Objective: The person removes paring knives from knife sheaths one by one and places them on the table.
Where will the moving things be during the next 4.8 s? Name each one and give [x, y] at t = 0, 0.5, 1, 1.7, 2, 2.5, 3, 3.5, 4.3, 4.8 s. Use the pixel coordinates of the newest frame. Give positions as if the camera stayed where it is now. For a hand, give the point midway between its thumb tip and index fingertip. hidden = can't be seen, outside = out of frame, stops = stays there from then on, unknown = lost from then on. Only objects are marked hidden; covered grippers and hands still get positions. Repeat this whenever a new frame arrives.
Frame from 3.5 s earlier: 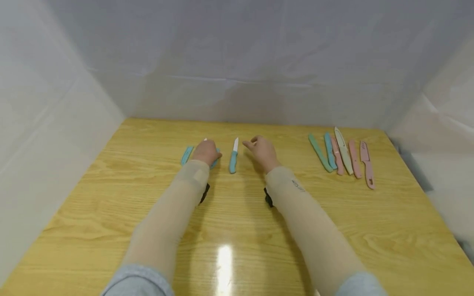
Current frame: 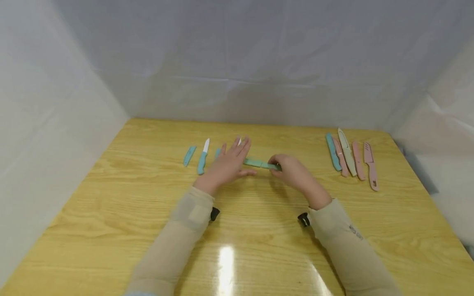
left hand: [247, 156] [251, 165] [250, 166] stops

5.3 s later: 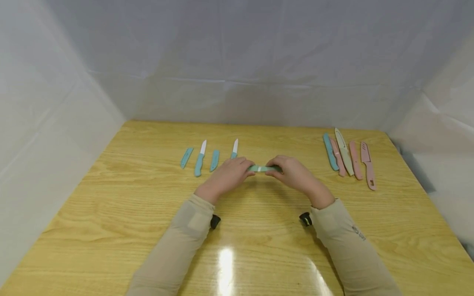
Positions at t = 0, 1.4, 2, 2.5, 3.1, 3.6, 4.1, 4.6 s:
right hand: [259, 171] [261, 170] [262, 169] [263, 169] [265, 168] stops

